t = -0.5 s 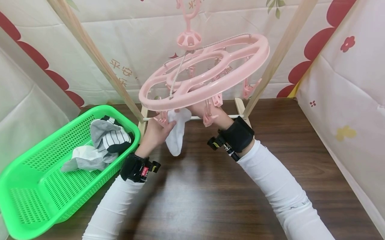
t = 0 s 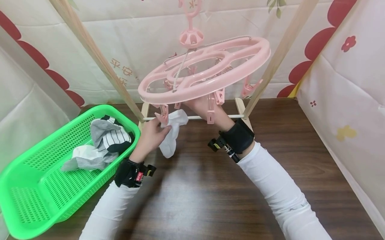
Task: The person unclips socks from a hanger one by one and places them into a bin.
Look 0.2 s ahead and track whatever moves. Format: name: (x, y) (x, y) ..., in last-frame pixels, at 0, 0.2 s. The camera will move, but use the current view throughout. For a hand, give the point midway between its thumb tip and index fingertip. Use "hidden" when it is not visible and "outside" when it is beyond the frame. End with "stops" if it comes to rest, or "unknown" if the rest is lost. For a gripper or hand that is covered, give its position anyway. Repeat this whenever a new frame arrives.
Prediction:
white sock: (172, 133) (164, 132)
left hand: (175, 125) (168, 122)

